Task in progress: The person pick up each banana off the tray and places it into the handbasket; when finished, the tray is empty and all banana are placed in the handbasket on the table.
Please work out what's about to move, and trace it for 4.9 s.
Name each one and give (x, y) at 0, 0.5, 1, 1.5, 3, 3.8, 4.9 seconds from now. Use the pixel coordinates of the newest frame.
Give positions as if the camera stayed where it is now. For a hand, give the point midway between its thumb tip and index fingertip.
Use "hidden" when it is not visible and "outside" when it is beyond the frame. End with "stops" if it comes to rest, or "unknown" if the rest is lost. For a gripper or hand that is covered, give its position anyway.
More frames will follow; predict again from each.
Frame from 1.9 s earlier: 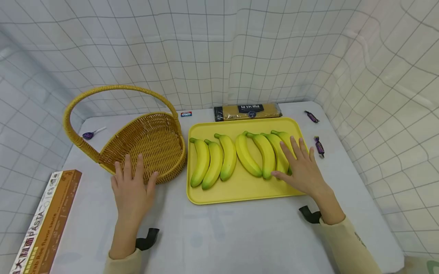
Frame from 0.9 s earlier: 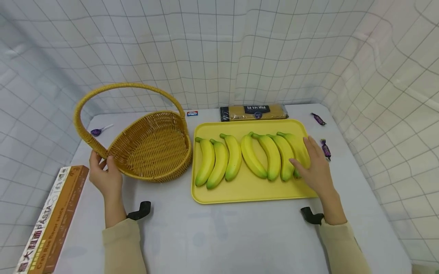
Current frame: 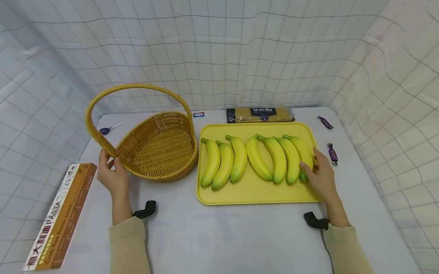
yellow banana: (304, 152) (304, 152) (304, 152) (304, 152) (292, 144) (236, 139) (163, 138)
right hand: (301, 155) (302, 156) (301, 156) (301, 156) (290, 147) (235, 142) (163, 139)

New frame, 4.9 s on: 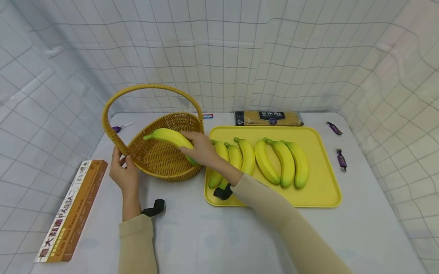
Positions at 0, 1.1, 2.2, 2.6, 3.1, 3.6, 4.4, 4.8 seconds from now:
yellow banana: (174, 138) (168, 155) stops
right hand: (174, 139) (163, 154) (164, 154) (162, 150) (175, 153) (226, 156) (294, 148) (300, 151)

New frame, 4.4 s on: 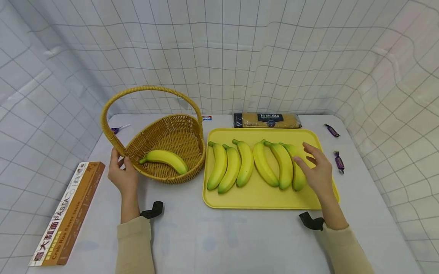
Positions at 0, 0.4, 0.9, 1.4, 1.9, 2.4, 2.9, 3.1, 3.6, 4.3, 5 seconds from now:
yellow banana: (297, 163) (297, 163) (297, 163) (297, 163) (297, 163) (297, 163) (299, 161) (299, 161) (301, 160) (297, 157) (263, 151)
right hand: (292, 150) (298, 152) (295, 157) (293, 158) (293, 157) (292, 158) (292, 157) (293, 158) (295, 157) (292, 152) (255, 147)

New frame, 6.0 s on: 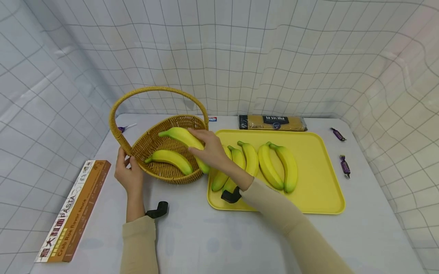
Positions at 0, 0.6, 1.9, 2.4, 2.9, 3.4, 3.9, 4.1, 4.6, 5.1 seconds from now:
yellow banana: (191, 142) (179, 140) (181, 148) stops
right hand: (182, 138) (170, 136) (172, 144) (172, 145) (171, 137) (178, 147) (231, 157) (255, 156) (287, 150) (287, 150)

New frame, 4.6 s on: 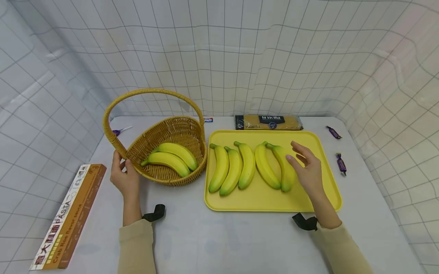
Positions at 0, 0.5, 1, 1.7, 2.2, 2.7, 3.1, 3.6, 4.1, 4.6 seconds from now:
yellow banana: (285, 163) (285, 163) (285, 163) (285, 163) (285, 163) (287, 162) (288, 162) (289, 161) (287, 158) (266, 154)
right hand: (282, 150) (283, 150) (282, 153) (280, 156) (279, 157) (279, 158) (280, 158) (282, 156) (278, 153) (257, 148)

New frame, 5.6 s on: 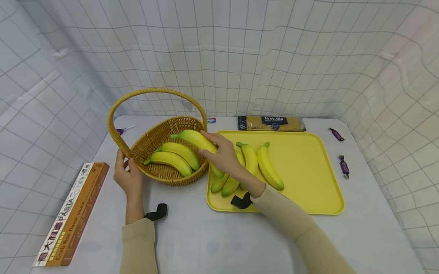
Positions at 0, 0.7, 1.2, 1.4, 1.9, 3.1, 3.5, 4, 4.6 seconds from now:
yellow banana: (203, 143) (181, 133) (182, 132) (183, 133) (183, 136) (183, 138) stops
right hand: (194, 140) (172, 131) (174, 130) (174, 131) (174, 133) (174, 135) (175, 136) (174, 134) (178, 146)

